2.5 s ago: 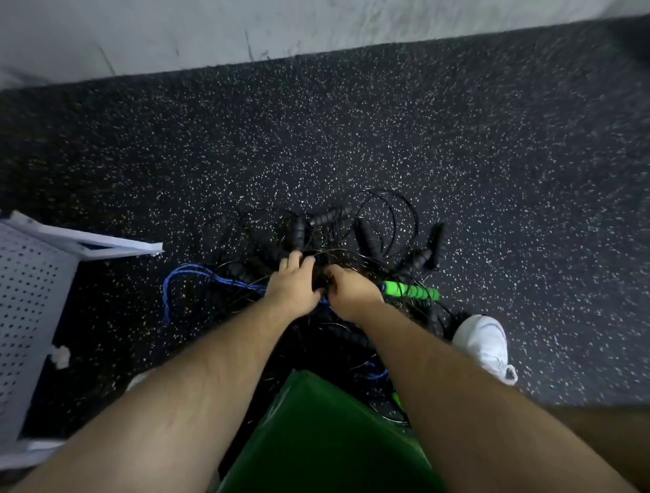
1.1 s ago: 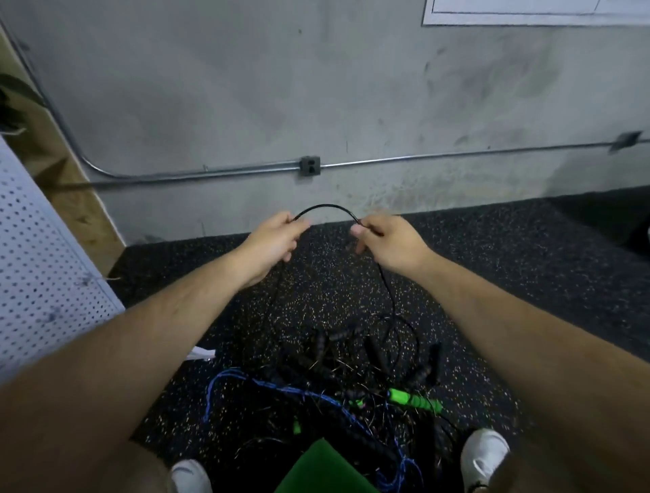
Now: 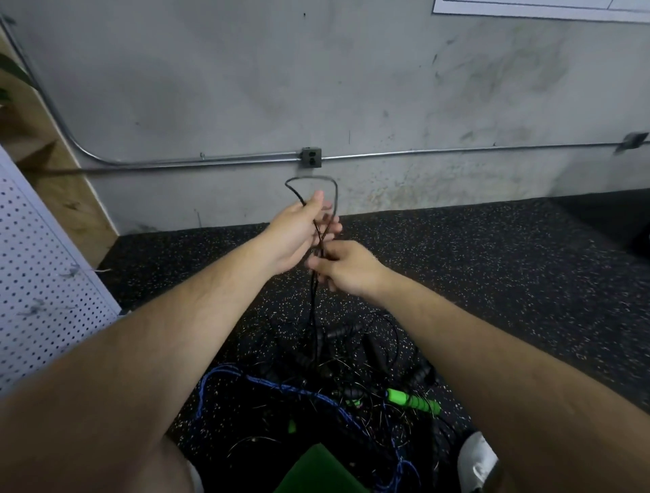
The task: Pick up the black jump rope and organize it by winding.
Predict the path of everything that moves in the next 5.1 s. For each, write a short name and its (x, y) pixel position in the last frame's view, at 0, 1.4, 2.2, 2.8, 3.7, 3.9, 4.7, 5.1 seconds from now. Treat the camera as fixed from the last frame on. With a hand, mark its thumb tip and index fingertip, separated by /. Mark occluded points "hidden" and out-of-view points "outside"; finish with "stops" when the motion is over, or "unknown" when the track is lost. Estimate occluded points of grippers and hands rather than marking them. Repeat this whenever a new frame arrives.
black jump rope with foam handles: (318, 249) (330, 246) (327, 253) (342, 244) (346, 250) (344, 267) (331, 273) (329, 274)
left hand: (320, 194)/(335, 214) (331, 200)/(346, 210) (325, 207)/(338, 216) (342, 239)/(353, 249) (350, 221)/(360, 227) (347, 226)/(355, 237) (341, 232)/(347, 242) (337, 233)/(343, 242)
right hand: (313, 253)/(314, 261) (316, 257)/(320, 256) (340, 217)/(338, 208) (349, 174)/(347, 189) (348, 178)/(345, 189) (346, 212)/(348, 221) (350, 206)/(351, 216) (340, 217)/(343, 227)

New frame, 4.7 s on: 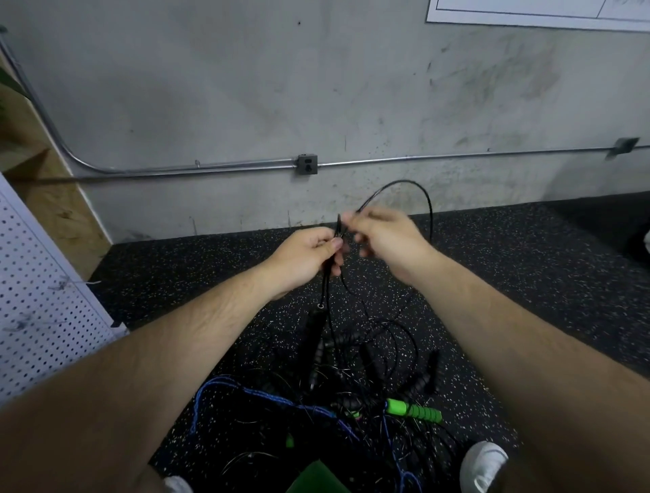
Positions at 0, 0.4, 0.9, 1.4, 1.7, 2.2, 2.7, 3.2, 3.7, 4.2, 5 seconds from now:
black jump rope with foam handles: (328, 285) (326, 286) (328, 290) (323, 286) (324, 285) (322, 298) (304, 280) (314, 270) (317, 268) (314, 267) (262, 242)
left hand: (338, 242)/(344, 252) (334, 243)/(340, 253) (335, 247)/(343, 255) (330, 220)/(339, 229) (330, 216)/(339, 221) (336, 275)/(334, 272) (304, 247)/(304, 253) (296, 243)/(274, 252) (307, 282)/(313, 240) (321, 288)/(322, 228) (265, 256)/(276, 214)
right hand: (347, 216)/(348, 226) (337, 228)/(340, 238) (350, 205)/(350, 222) (321, 272)/(320, 270) (323, 255)/(326, 261) (328, 237)/(325, 241) (288, 292)/(320, 258) (330, 300)/(332, 254) (327, 287)/(328, 246) (317, 282)/(331, 225) (233, 295)/(243, 305)

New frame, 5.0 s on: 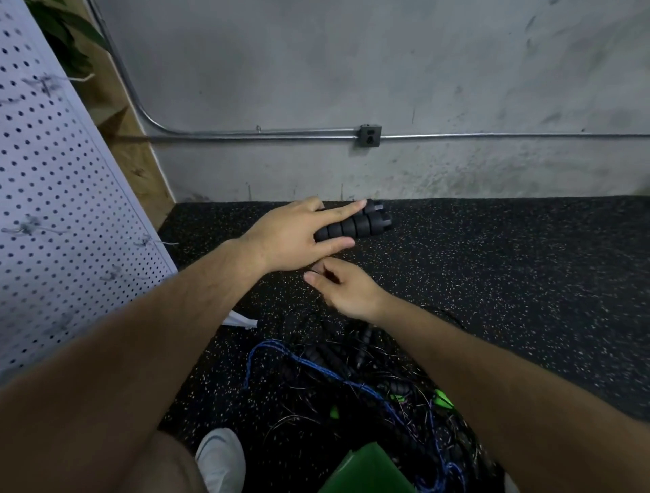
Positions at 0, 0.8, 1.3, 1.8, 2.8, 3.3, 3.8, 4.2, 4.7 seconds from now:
black jump rope with foam handles: (345, 224) (390, 255) (387, 262) (388, 291) (358, 250) (404, 301) (391, 257) (379, 261) (415, 285)
left hand: (352, 240)/(366, 196) (383, 275)/(411, 231) (383, 281)/(382, 225) (381, 307)/(392, 260) (349, 267)/(351, 220) (403, 320)/(418, 267) (388, 278)/(386, 225) (365, 278)/(375, 230) (405, 304)/(415, 245)
right hand: (309, 274)/(315, 285) (431, 247)/(436, 262) (410, 262)/(420, 260) (425, 253)/(420, 254) (399, 274)/(407, 286) (427, 258)/(430, 261) (386, 295)/(383, 315) (419, 267)/(423, 278) (428, 265)/(430, 267)

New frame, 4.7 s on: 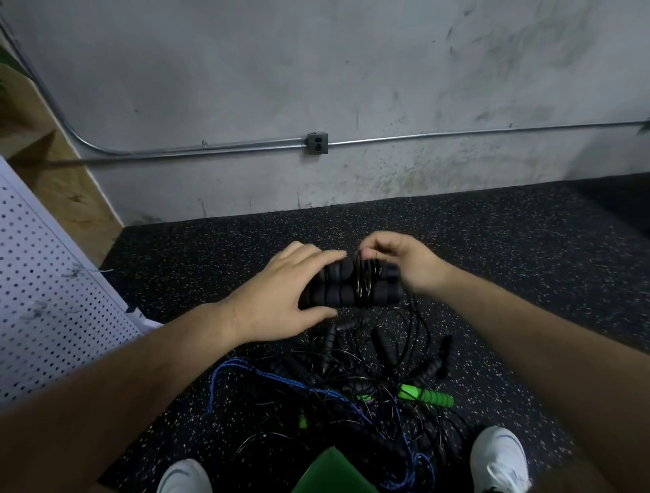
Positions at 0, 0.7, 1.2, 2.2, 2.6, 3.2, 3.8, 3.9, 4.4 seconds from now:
black jump rope with foam handles: (347, 285) (304, 250) (347, 301) (308, 278) (361, 315) (334, 255) (354, 312) (367, 317) (356, 273)
left hand: (336, 304)/(341, 246) (294, 267)/(299, 221) (335, 316)/(351, 272) (299, 291)/(310, 250) (348, 331)/(362, 283) (316, 279)/(316, 231) (325, 319)/(349, 274) (338, 327)/(358, 280) (334, 297)/(333, 243)
right hand: (360, 264)/(362, 265) (328, 284)/(339, 302) (359, 256)/(362, 258) (338, 289)/(344, 298) (374, 256)/(370, 260) (322, 305)/(316, 328) (369, 249)/(362, 255) (376, 252)/(375, 256) (339, 310)/(337, 333)

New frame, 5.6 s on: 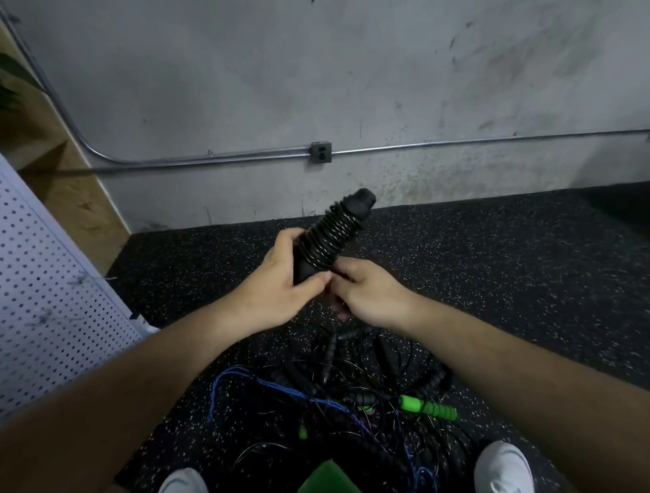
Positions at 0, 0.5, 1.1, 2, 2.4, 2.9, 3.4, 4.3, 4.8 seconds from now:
black jump rope with foam handles: (328, 237) (300, 221) (310, 229) (312, 233) (316, 234) (314, 225) (317, 232) (318, 235) (321, 267)
left hand: (327, 273)/(309, 235) (306, 238)/(285, 198) (300, 244)/(311, 214) (311, 262)/(317, 215) (315, 268)/(319, 215) (302, 249)/(316, 206) (317, 255)/(318, 213) (321, 259)/(325, 216) (304, 269)/(307, 245)
right hand: (331, 281)/(319, 289) (313, 268)/(310, 239) (341, 259)/(338, 255) (328, 273)/(328, 269) (328, 279)/(328, 274) (328, 263)/(324, 260) (328, 264)/(318, 249) (321, 260)/(318, 257) (335, 291)/(321, 231)

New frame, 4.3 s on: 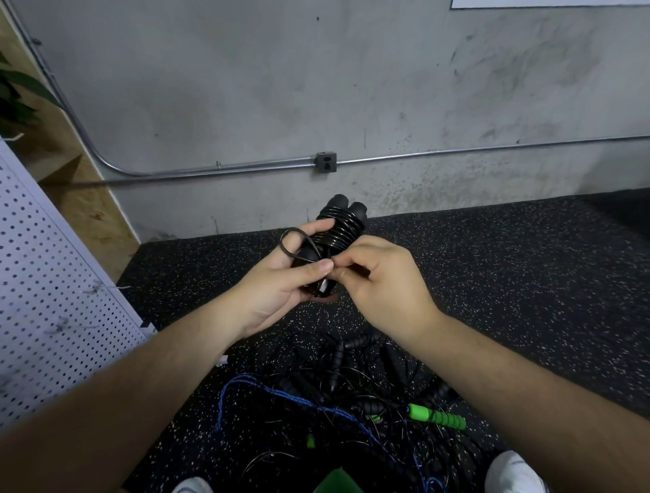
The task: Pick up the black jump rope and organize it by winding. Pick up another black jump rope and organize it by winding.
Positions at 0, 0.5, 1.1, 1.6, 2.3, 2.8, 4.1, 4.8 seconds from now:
black jump rope with foam handles: (329, 244) (331, 275) (319, 281) (324, 282) (278, 266) (225, 314) (188, 400) (188, 400)
left hand: (332, 268)/(334, 226) (314, 277)/(316, 254) (300, 238)/(302, 245) (309, 267)/(296, 222) (262, 286)/(256, 231) (206, 334)/(211, 297) (266, 395)/(273, 369) (339, 406)/(343, 371)
right hand: (331, 268)/(328, 265) (344, 299)/(331, 241) (333, 305)/(320, 250) (327, 298)/(325, 244) (292, 292)/(299, 238) (240, 327)/(235, 292) (268, 401)/(262, 388) (350, 395)/(353, 379)

